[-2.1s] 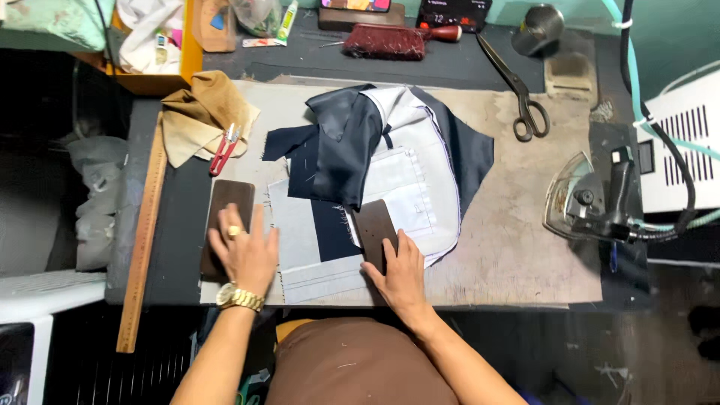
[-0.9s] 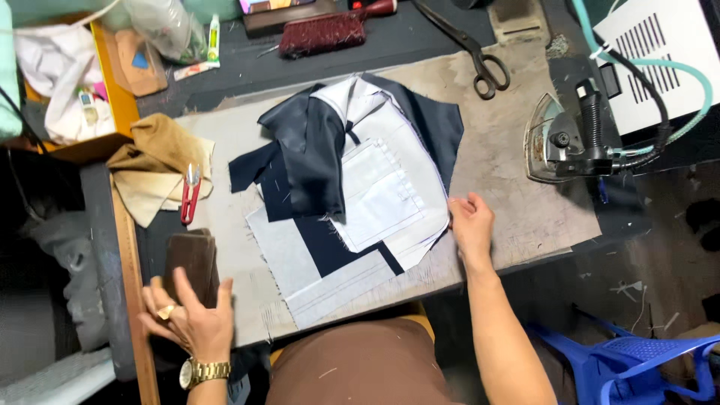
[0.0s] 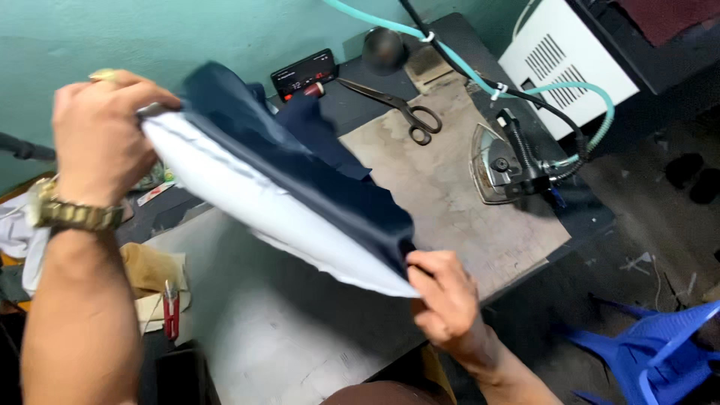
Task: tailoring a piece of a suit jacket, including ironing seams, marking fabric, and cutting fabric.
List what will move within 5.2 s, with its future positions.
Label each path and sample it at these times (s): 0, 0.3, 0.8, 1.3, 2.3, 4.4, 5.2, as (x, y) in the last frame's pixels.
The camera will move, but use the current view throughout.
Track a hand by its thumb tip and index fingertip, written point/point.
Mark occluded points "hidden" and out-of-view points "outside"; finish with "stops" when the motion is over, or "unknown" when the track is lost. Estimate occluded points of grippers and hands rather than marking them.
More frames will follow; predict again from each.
navy jacket panel with lining: (292, 186) (280, 245) (262, 271) (270, 276) (276, 281) (276, 281) (272, 291)
left hand: (165, 115)/(181, 103) (145, 188)/(159, 163) (311, 306)/(305, 287) (284, 296)/(257, 286) (332, 296)/(314, 279) (399, 350)/(399, 334) (367, 331)/(368, 321)
right hand: (426, 311)/(410, 270) (299, 390)/(308, 377) (353, 310)/(351, 295) (275, 233)/(267, 215) (327, 293)/(318, 280) unknown

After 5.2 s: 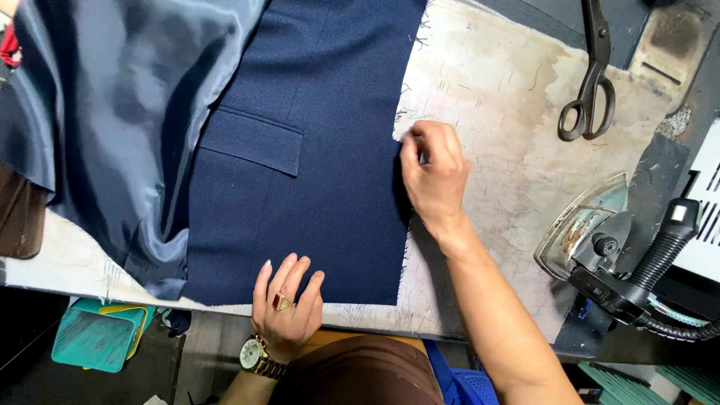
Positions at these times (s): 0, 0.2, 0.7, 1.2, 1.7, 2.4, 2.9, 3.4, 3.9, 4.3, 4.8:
navy jacket panel with lining: (231, 141) (232, 137) (238, 137) (243, 139) (242, 139) (243, 109) stops
left hand: (311, 283)/(322, 273) (311, 281)/(323, 273) (312, 282)/(322, 272) (313, 280)/(322, 271) (313, 281)/(321, 271) (344, 205)/(356, 195) (371, 106)/(388, 95) (365, 3)/outside (422, 169)/(438, 150) (375, 272)/(386, 254) (339, 297)/(348, 287)
right hand: (408, 137)/(412, 134) (390, 138)/(399, 131) (400, 136)/(403, 132) (393, 135)/(399, 131) (393, 137)/(402, 132) (425, 226)/(421, 222) (381, 309)/(382, 297) (387, 314)/(383, 305) (394, 318)/(393, 311) (420, 303)/(419, 293) (364, 281)/(360, 266)

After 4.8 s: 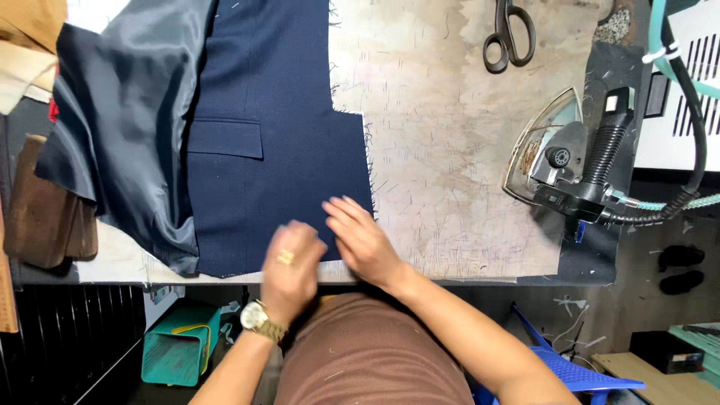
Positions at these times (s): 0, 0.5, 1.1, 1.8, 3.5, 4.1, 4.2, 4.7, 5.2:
clear plastic ruler: hidden hidden (3, 150) outside hidden (215, 263) (249, 267) (333, 195) (346, 185)
pink tailor's chalk: hidden hidden outside outside outside (430, 230) (428, 236) (398, 258) (365, 285)
left hand: (320, 252)/(326, 242) (273, 283)/(280, 271) outside outside unknown
right hand: (333, 232)/(323, 218) (409, 150)/(407, 138) (313, 119)/(323, 104) outside outside (422, 237)/(418, 230) (417, 242)/(413, 234) (388, 264)/(387, 256) (363, 289)/(358, 277)

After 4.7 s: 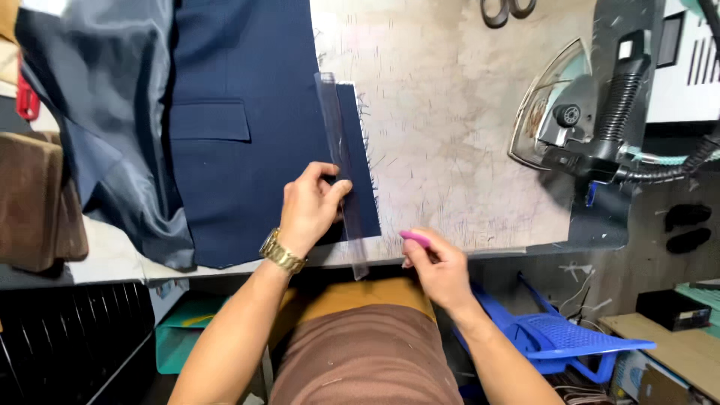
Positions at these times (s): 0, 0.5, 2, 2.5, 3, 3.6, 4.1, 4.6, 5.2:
clear plastic ruler: (342, 177) (355, 165) (359, 160) stops
pink tailor's chalk: (415, 239) (382, 268) stops
left hand: (345, 187)/(332, 175) (366, 192)/(355, 138) (367, 191)/(356, 136) (368, 191)/(357, 135) (368, 189)/(356, 136) (367, 189)/(356, 136) (367, 190)/(355, 137) (366, 190)/(355, 136) (371, 215)/(354, 134)
right hand: (405, 245)/(403, 237) (381, 273)/(375, 261) (382, 270)/(383, 269) (385, 269)/(384, 268) (382, 267)/(385, 270) (386, 268)/(385, 270) (390, 268)/(385, 269) (383, 265)/(384, 269) (381, 266)/(379, 267)

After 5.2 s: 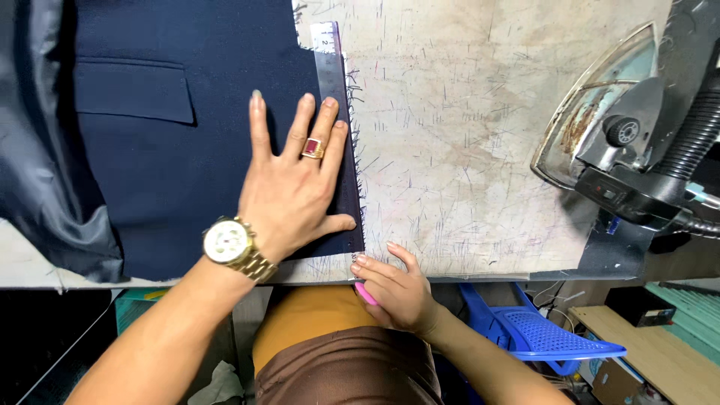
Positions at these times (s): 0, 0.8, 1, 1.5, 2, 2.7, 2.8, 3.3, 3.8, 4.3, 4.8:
pink tailor's chalk: (366, 294) (431, 228) (414, 172) (356, 46) (348, 37) (353, 93) (354, 104) (360, 152) (363, 254) (358, 266) (371, 178)
left hand: (357, 227)/(343, 121) (351, 226)/(341, 124) (350, 227)/(340, 125) (349, 226)/(338, 124) (348, 223)/(341, 122) (348, 223)/(342, 122) (347, 224)/(342, 122) (348, 224)/(341, 121) (347, 223)/(339, 122) (346, 230)/(346, 184) (348, 247)/(344, 184)
right hand: (364, 290)/(361, 288) (414, 237)/(420, 217) (402, 181)/(397, 181) (354, 53)/(351, 48) (350, 41)/(346, 57) (352, 98)/(342, 96) (353, 108)/(346, 116) (361, 160)/(355, 152) (364, 261)/(365, 251) (359, 269)/(362, 267) (371, 190)/(374, 177)

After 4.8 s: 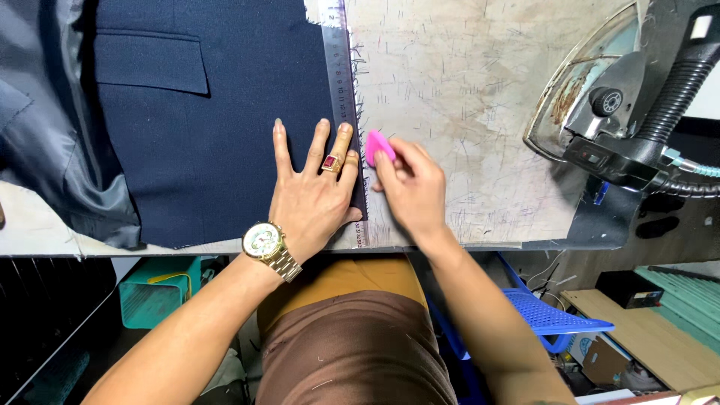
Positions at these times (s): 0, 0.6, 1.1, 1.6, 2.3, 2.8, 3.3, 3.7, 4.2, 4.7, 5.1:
clear plastic ruler: (348, 121) (347, 122) (351, 130) (339, 149) (412, 181) stops
pink tailor's chalk: (378, 147) (371, 140) (376, 220) (468, 209) stops
large black tailor's shears: outside outside outside outside outside (418, 273) (386, 296) (383, 290) stops
left hand: (356, 215)/(353, 154) (356, 215)/(354, 154) (356, 215)/(354, 153) (357, 222)/(354, 173) (304, 199)/(308, 189) (317, 214)/(319, 209) (346, 223)/(349, 211) (348, 224)/(354, 225) stops
right hand: (379, 159)/(381, 147) (372, 147)/(375, 131) (378, 230)/(375, 219) (488, 168)/(502, 152) outside (415, 321)/(414, 325) (389, 345)/(376, 329) (374, 339)/(370, 314) (368, 334)/(368, 308) (365, 332)/(367, 309) (365, 331)/(365, 316)

